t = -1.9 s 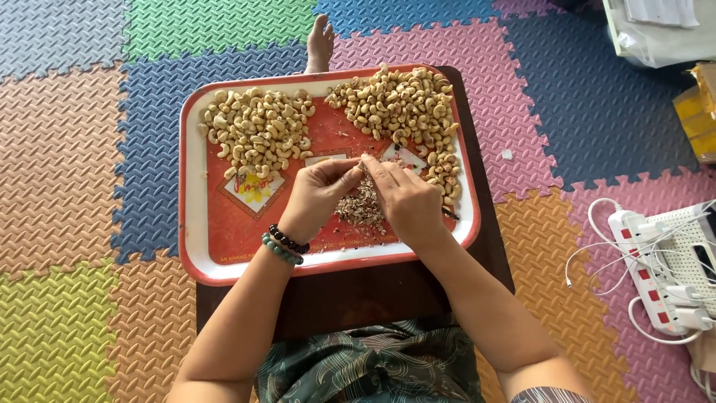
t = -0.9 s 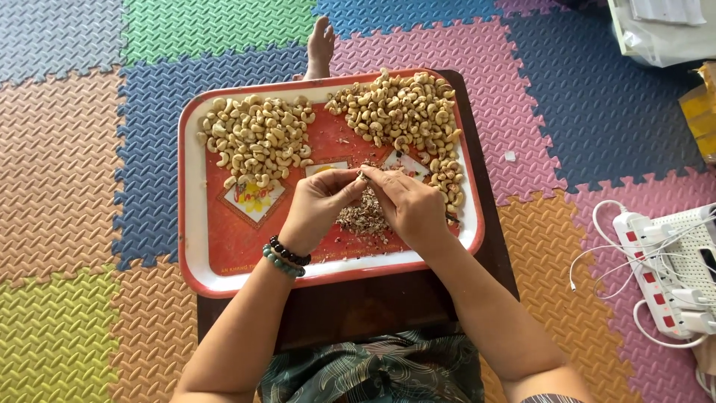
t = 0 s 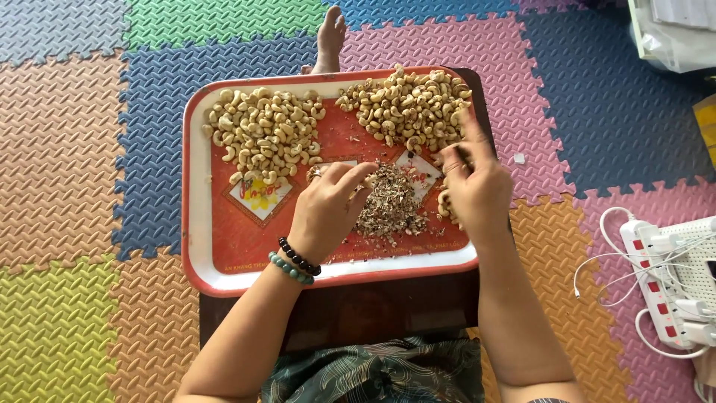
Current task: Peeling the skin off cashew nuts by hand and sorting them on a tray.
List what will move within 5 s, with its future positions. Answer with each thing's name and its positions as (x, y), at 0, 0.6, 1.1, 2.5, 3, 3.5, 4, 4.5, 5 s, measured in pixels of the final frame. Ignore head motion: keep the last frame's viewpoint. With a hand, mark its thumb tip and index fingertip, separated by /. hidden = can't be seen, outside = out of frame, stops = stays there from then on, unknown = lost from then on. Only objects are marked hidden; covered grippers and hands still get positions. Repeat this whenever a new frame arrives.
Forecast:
small dark peeling knife: (463, 160) (483, 188) (410, 180) (409, 201) (410, 200) (410, 202) (417, 199) (411, 203) (413, 204)
cashew nut: hidden hidden (391, 175) (374, 178) stops
left hand: (367, 187)/(375, 164) (340, 172)/(352, 156) (383, 196)/(383, 165) (371, 187)/(371, 164) (372, 188)/(373, 169) (371, 187)/(372, 168) (371, 185)/(375, 158) (365, 184)/(372, 170) (365, 182)/(371, 163)
right hand: (448, 148)/(461, 108) (412, 156)/(404, 119) (381, 181)/(397, 143) (379, 196)/(379, 172) (382, 187)/(375, 174) (382, 190)/(375, 173) (384, 185)/(379, 167) (381, 191)/(376, 174) (379, 190)/(373, 172)

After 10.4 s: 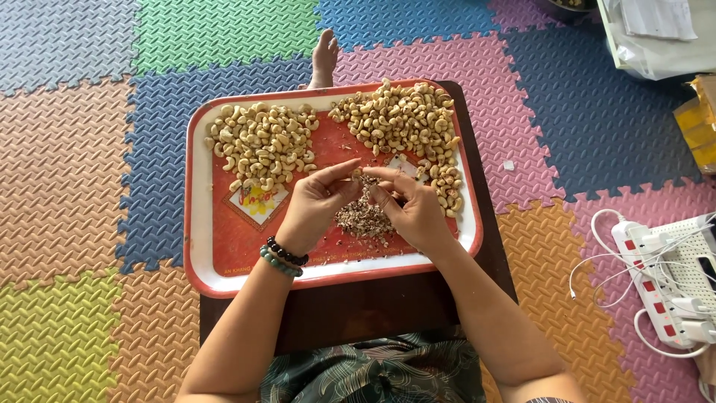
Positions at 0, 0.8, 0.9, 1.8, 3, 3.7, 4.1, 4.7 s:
small dark peeling knife: (397, 198) (394, 198) (394, 198) (447, 222) (392, 198) stops

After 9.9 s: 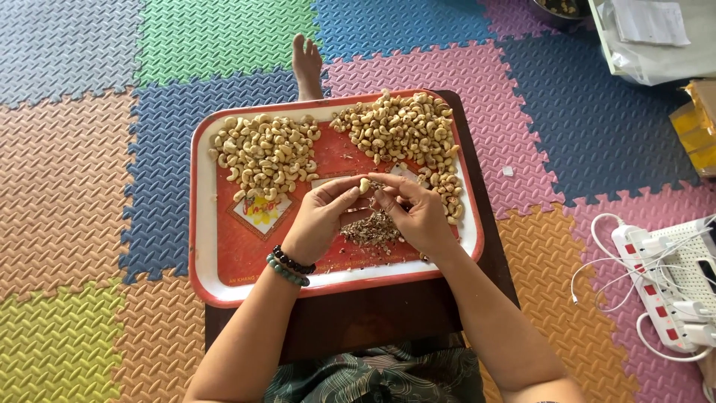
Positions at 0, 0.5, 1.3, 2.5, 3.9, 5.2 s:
small dark peeling knife: (404, 204) (420, 194) (422, 194) (402, 192) (390, 205) (395, 203)
cashew nut: hidden hidden (406, 199) (352, 175) (366, 183) (363, 181)
left hand: (356, 190)/(363, 177) (356, 194)/(365, 185) (369, 201)/(378, 186) (347, 180)/(350, 168) (363, 189)/(361, 179) (357, 187)/(361, 171)
right hand: (374, 193)/(369, 178) (398, 184)/(387, 167) (403, 203)/(399, 162) (376, 184)/(363, 168) (372, 192)/(366, 175) (371, 195)/(364, 174)

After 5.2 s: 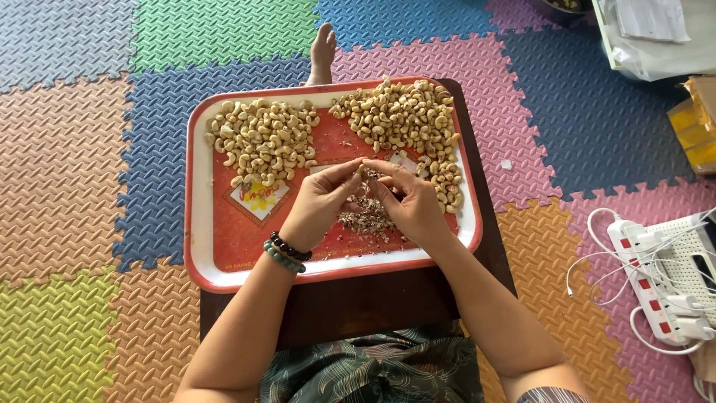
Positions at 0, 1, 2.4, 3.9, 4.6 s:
small dark peeling knife: (395, 191) (392, 191) (404, 178) (396, 196) (396, 195)
cashew nut: (362, 169) (364, 174) (323, 146) stops
cashew nut: hidden hidden (381, 175) (365, 178) (363, 179)
left hand: (356, 176)/(360, 159) (364, 181)/(361, 168) (369, 189)/(373, 170) (362, 181)/(361, 175) (360, 181)/(360, 175)
right hand: (371, 184)/(363, 161) (371, 186)/(364, 164) (384, 183)/(394, 135) (368, 185)/(362, 177) (367, 187)/(362, 176)

